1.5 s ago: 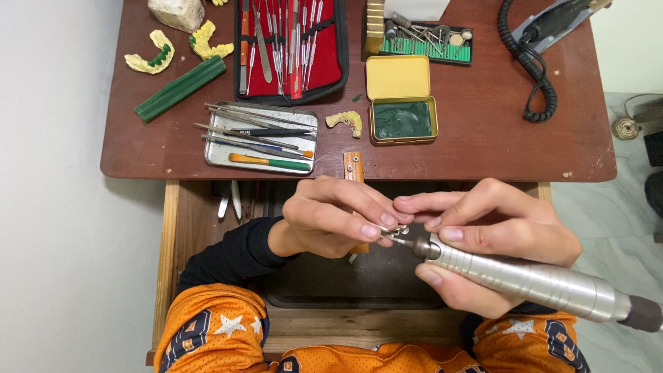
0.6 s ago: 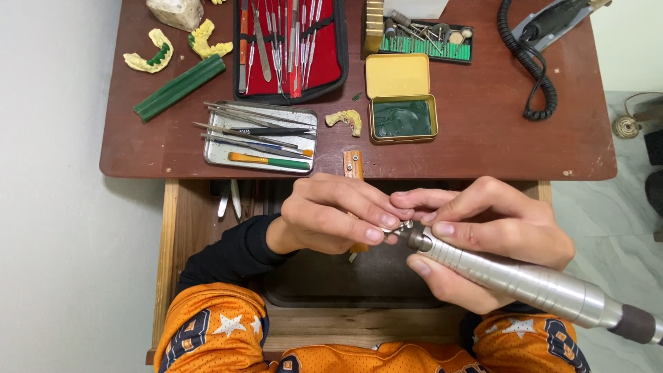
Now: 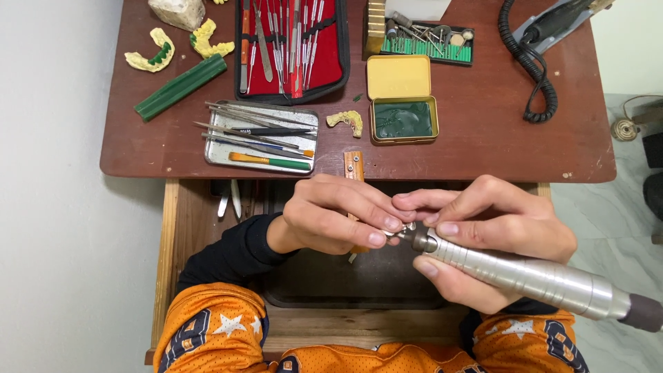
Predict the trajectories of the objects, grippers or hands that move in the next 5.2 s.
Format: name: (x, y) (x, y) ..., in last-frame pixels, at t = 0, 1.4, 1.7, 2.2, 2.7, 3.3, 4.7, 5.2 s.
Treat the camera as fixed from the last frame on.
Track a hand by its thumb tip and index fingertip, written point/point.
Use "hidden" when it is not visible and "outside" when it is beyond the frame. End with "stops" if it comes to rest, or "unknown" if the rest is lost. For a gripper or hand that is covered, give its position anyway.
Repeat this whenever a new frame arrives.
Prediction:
silver rotary tool handpiece: (518, 274) (542, 283) (552, 288) (542, 283) (536, 275) (533, 275) (524, 270) (523, 268)
left hand: (388, 241)/(383, 239) (395, 250)/(378, 244) (393, 250)/(374, 248) (391, 245)/(374, 240) (385, 238)/(376, 233) (389, 240)/(372, 231) (390, 240)/(392, 235) (388, 239)/(391, 234)
right hand: (422, 265)/(447, 234) (455, 272)/(479, 242) (459, 278)/(488, 246) (452, 274)/(479, 243) (449, 270)/(478, 237) (443, 267)/(470, 238) (421, 252)/(447, 228) (420, 251)/(447, 228)

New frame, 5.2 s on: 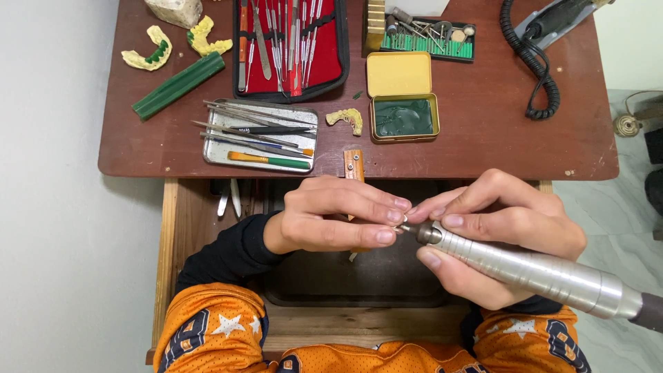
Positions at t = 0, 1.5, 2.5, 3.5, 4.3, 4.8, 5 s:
silver rotary tool handpiece: (524, 269) (521, 266) (525, 269) (524, 260) (528, 245) (525, 250) (524, 249)
left hand: (388, 239)/(391, 235) (386, 239)/(390, 235) (386, 238)/(389, 236) (386, 238)/(392, 235) (400, 235)/(396, 230) (396, 228)/(399, 220) (395, 225)/(399, 220)

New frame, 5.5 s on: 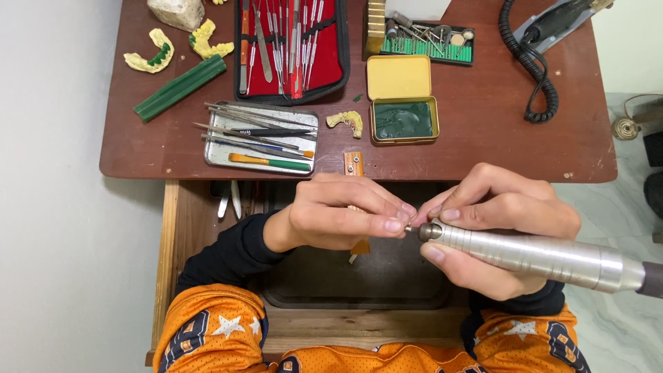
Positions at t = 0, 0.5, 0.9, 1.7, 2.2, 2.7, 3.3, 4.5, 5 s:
silver rotary tool handpiece: (526, 255) (528, 259) (524, 261) (526, 263) (526, 258) (545, 270) (537, 276) (525, 260) (511, 264)
small silver dental grill: (407, 226) (407, 227) (406, 225) (405, 226) (406, 223) (391, 229) (386, 232) (394, 223) (390, 228)
left hand: (396, 230)/(401, 225) (395, 229)/(400, 227) (394, 230)/(399, 228) (393, 231)/(397, 230) (395, 228)/(398, 226) (382, 245)/(383, 222) (375, 242)/(380, 220) (394, 237)/(389, 209) (390, 238)/(388, 220)
right hand: (424, 249)/(452, 227) (424, 250)/(450, 227) (422, 250)/(447, 226) (423, 250)/(449, 226) (422, 248)/(449, 225) (454, 267)/(478, 237) (447, 270)/(470, 241) (437, 251)/(466, 220) (419, 253)/(446, 222)

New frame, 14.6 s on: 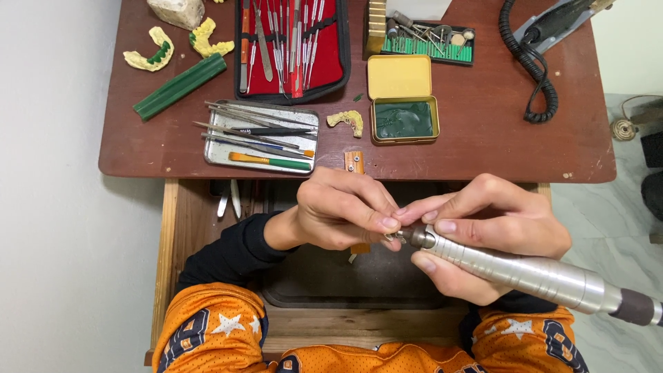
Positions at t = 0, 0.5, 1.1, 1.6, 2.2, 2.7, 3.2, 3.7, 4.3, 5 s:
silver rotary tool handpiece: (514, 271) (513, 271) (514, 273) (512, 275) (528, 278) (529, 285) (529, 268) (599, 80) (534, 88) (500, 111)
small silver dental grill: (395, 236) (394, 237) (393, 237) (392, 238) (398, 246) (398, 252) (397, 243) (359, 190) (366, 186) (368, 176)
left hand: (397, 248)/(394, 226) (396, 251)/(393, 226) (395, 253)/(391, 225) (394, 254)/(390, 225) (391, 258)/(390, 233) (387, 254)/(387, 239) (395, 254)/(388, 235) (366, 199)/(349, 181) (374, 195)/(358, 177) (375, 182)/(364, 167)
right hand: (421, 257)/(449, 231) (423, 257)/(450, 233) (421, 259)/(451, 235) (422, 261)/(452, 238) (437, 265)/(462, 240) (437, 271)/(462, 246) (446, 254)/(470, 229) (542, 78)/(551, 77) (511, 68)/(497, 92) (484, 92)/(461, 118)

